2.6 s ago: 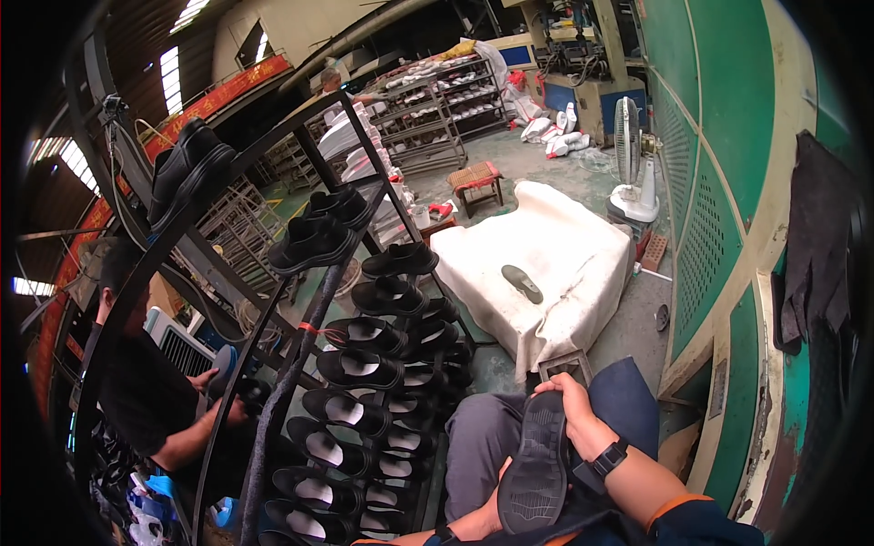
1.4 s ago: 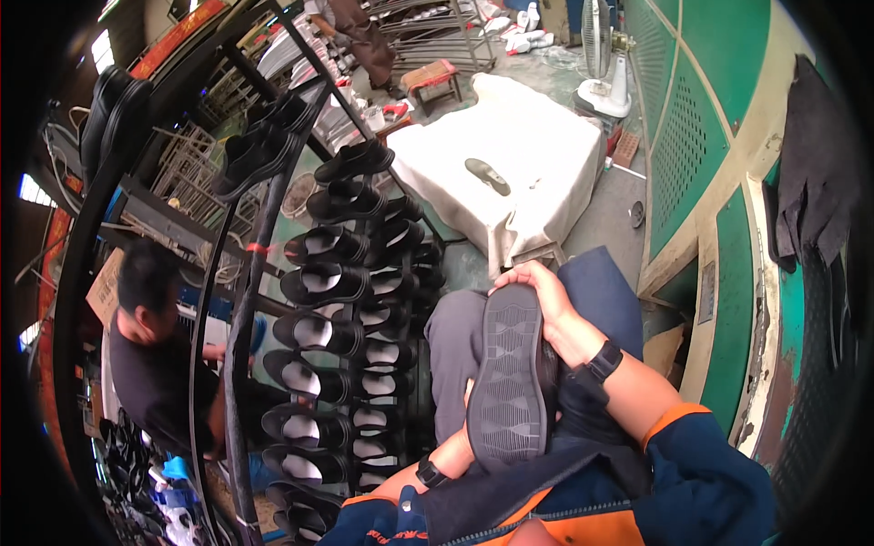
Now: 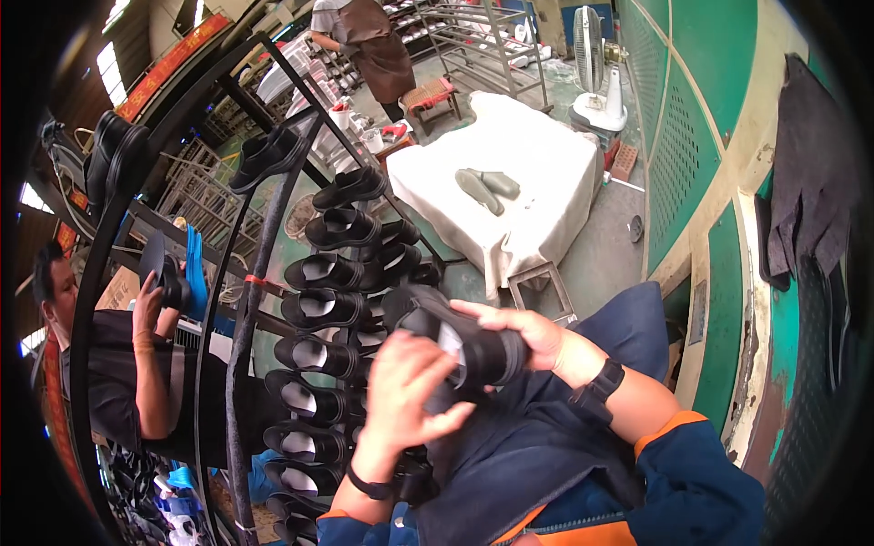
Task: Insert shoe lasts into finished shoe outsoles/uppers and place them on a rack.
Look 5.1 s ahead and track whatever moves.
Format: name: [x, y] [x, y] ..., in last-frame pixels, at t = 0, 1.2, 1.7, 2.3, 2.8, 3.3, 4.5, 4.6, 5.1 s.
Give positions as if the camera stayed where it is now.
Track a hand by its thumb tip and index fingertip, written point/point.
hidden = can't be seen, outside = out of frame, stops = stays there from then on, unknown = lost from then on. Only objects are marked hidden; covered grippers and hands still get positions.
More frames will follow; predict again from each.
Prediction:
black slip-on shoe: [455, 341] [83, 229] hidden hidden hidden hidden hidden hidden hidden
black slip-on shoe: hidden hidden hidden hidden [827, 365] hidden [523, 387] [522, 386] [505, 390]
left hand: [462, 400]/[450, 358] [69, 204]/[60, 200] [137, 165]/[144, 117] [289, 216]/[289, 182] [471, 343]/[487, 319] [605, 356]/[630, 324] [521, 326]/[534, 337] [511, 325]/[529, 335] [490, 298]/[512, 294]
right hand: [488, 312]/[451, 313] [427, 377]/[405, 362] [438, 382]/[418, 356] [839, 227]/[843, 209] [833, 329]/[839, 329] unknown

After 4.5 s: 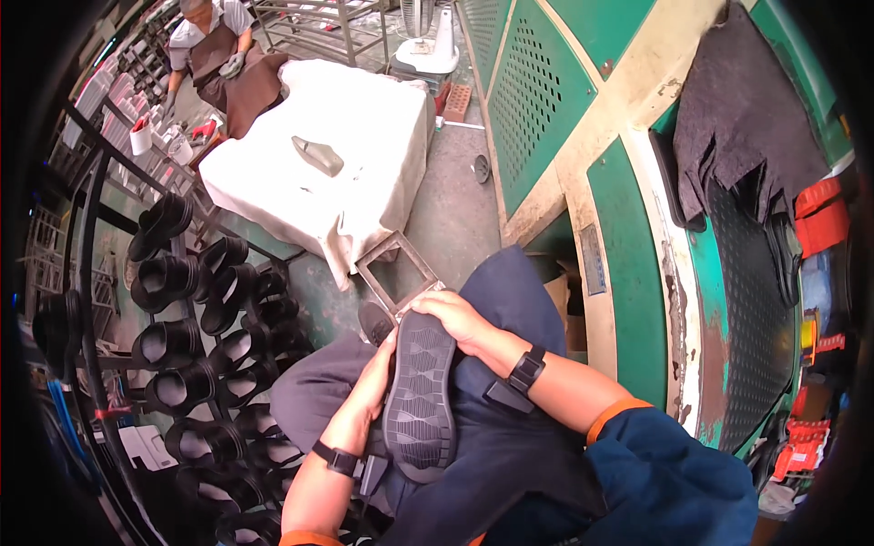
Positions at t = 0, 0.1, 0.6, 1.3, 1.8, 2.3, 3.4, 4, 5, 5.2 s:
black slip-on shoe: [421, 396] [419, 396] [404, 410] [396, 414] [411, 427] [408, 421] [394, 399] [386, 401] [398, 407] [403, 416]
left hand: [390, 330]/[408, 331] [378, 333]/[401, 331] [342, 313]/[365, 294] [344, 334]/[360, 328] [366, 348]/[396, 333] [362, 343]/[389, 327] [379, 411]/[411, 397] [369, 410]/[405, 398] [347, 405]/[414, 391] [345, 421]/[428, 400]
right hand: [415, 303]/[405, 311] [413, 307]/[403, 313] [383, 344]/[372, 343] [364, 351]/[360, 348] [377, 369]/[367, 360] [383, 363]/[373, 362] [395, 277]/[371, 291] [376, 287]/[356, 295] [383, 299]/[362, 305] [375, 310]/[357, 320]

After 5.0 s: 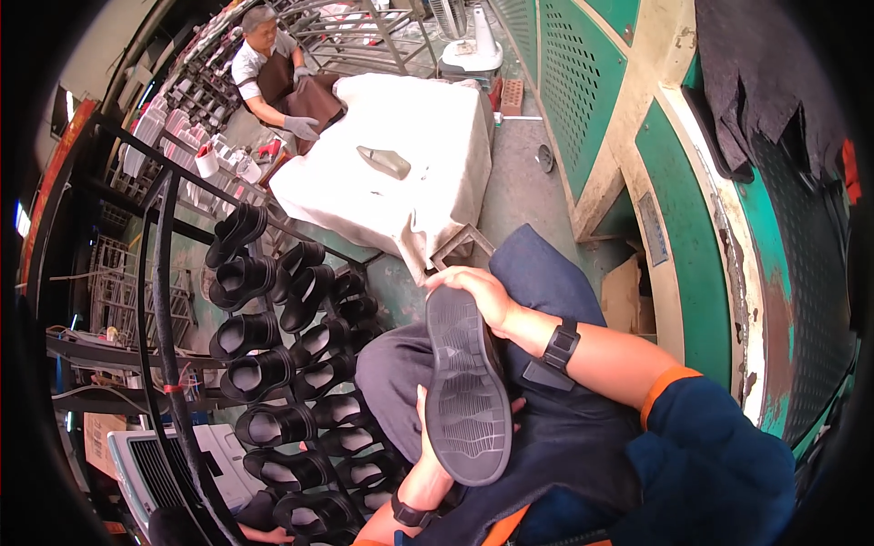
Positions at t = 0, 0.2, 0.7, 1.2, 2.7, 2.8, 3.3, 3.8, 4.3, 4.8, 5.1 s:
black slip-on shoe: [466, 385] [470, 395] [473, 404] [475, 400] [489, 393] [491, 395] [487, 410] [484, 457] [509, 396] [482, 298] [290, 370]
left hand: [416, 385]/[483, 369] [414, 400]/[497, 380] [426, 423]/[500, 394] [422, 421]/[498, 392] [460, 433]/[512, 405] [462, 433]/[510, 407] [452, 456]/[486, 429] [452, 485]/[484, 448] [475, 479]/[510, 424] [453, 472]/[460, 402] [378, 513]/[325, 448]
right hand: [451, 281]/[432, 287] [444, 291]/[427, 302] [429, 309]/[417, 327] [440, 300]/[427, 313] [452, 455]/[473, 429] [452, 458]/[473, 431] [447, 473]/[474, 445] [437, 384]/[430, 362] [481, 315]/[470, 321] [534, 289]/[501, 301] [448, 245]/[417, 263]

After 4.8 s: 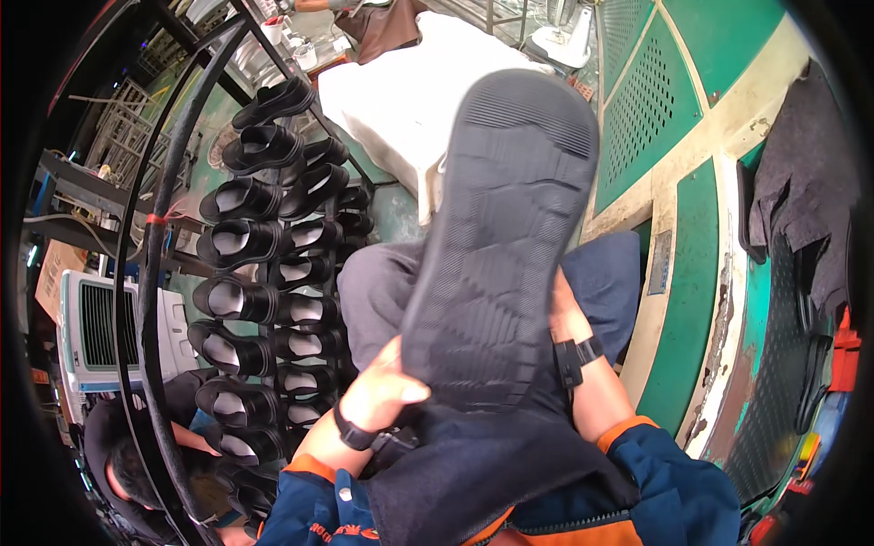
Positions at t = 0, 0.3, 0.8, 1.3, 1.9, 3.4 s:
black slip-on shoe: [498, 246] [289, 239] [433, 303] [417, 260] [421, 275] [419, 251]
olive green shoe last: hidden [433, 180] [429, 124] [429, 124] [429, 124] hidden
left hand: [418, 396]/[442, 332] [321, 418]/[287, 334] [344, 322]/[368, 269] [378, 351]/[385, 321] [399, 367]/[413, 316] [444, 382]/[397, 346]
right hand: [542, 262]/[505, 262] [486, 187]/[447, 192] [455, 255]/[402, 291] [452, 249]/[431, 229] [461, 259]/[425, 247] [469, 230]/[420, 230]

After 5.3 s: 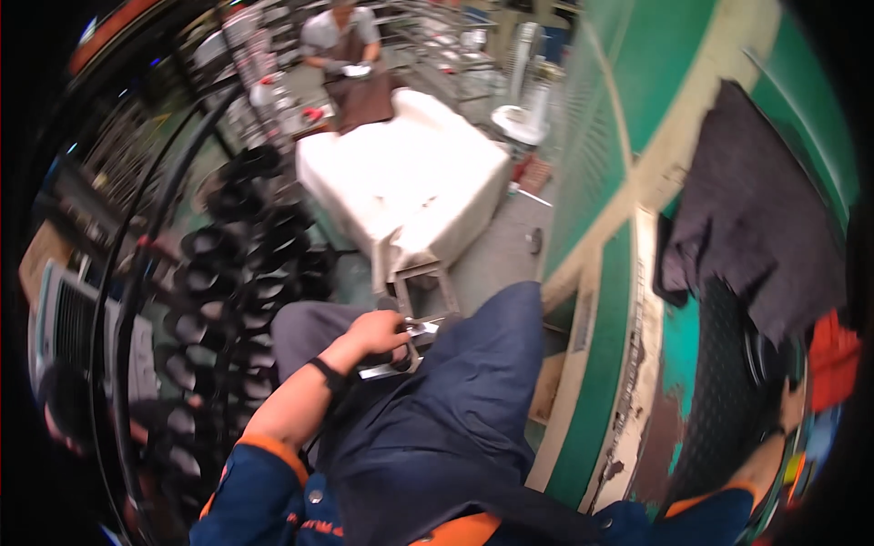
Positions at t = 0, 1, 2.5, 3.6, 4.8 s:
black slip-on shoe: [765, 362] [740, 489] [403, 384] [397, 384] [396, 333]
left hand: [407, 338]/[400, 329] [437, 328]/[452, 299] [399, 295]/[417, 299] [411, 310]/[432, 309] [355, 330]/[398, 325]
right hand: [796, 384]/[807, 376] [787, 440]/[787, 435] [423, 303]/[410, 308] [420, 315]/[407, 316] [470, 276]/[452, 277]

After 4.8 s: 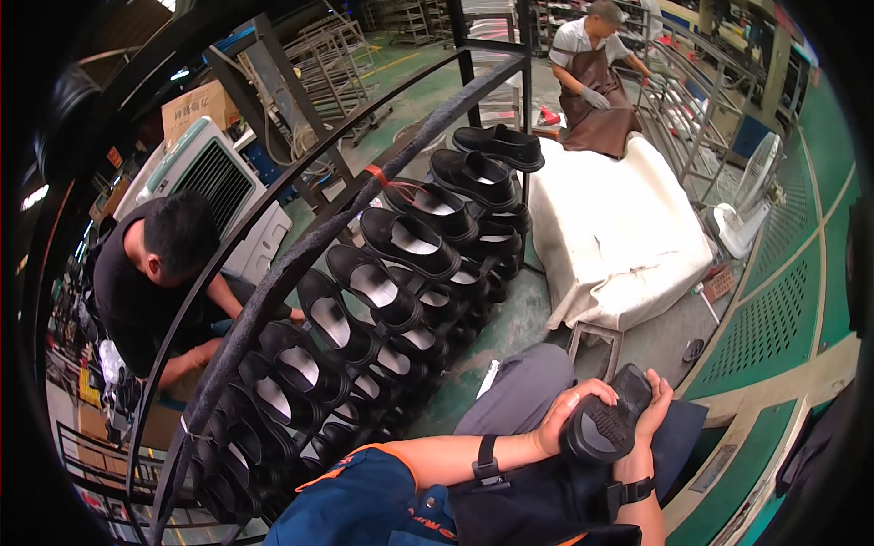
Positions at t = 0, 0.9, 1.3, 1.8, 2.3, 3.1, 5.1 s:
black slip-on shoe: [605, 416] [589, 388] [463, 333] [573, 404] [597, 350] [111, 45] hidden
olive green shoe last: hidden [631, 434] [640, 348] [649, 282] [649, 282] [649, 282] hidden
left hand: [574, 396]/[606, 407] [482, 464]/[519, 388] [428, 432]/[448, 350] [486, 402]/[516, 349] [563, 468]/[531, 382] [176, 13]/outside [644, 488]/[678, 442]
right hand: [665, 381]/[649, 372] [650, 392]/[614, 393] [630, 365]/[612, 338] [596, 374]/[546, 368] [604, 381]/[601, 301] [533, 419]/[518, 376] [774, 487]/[772, 439]

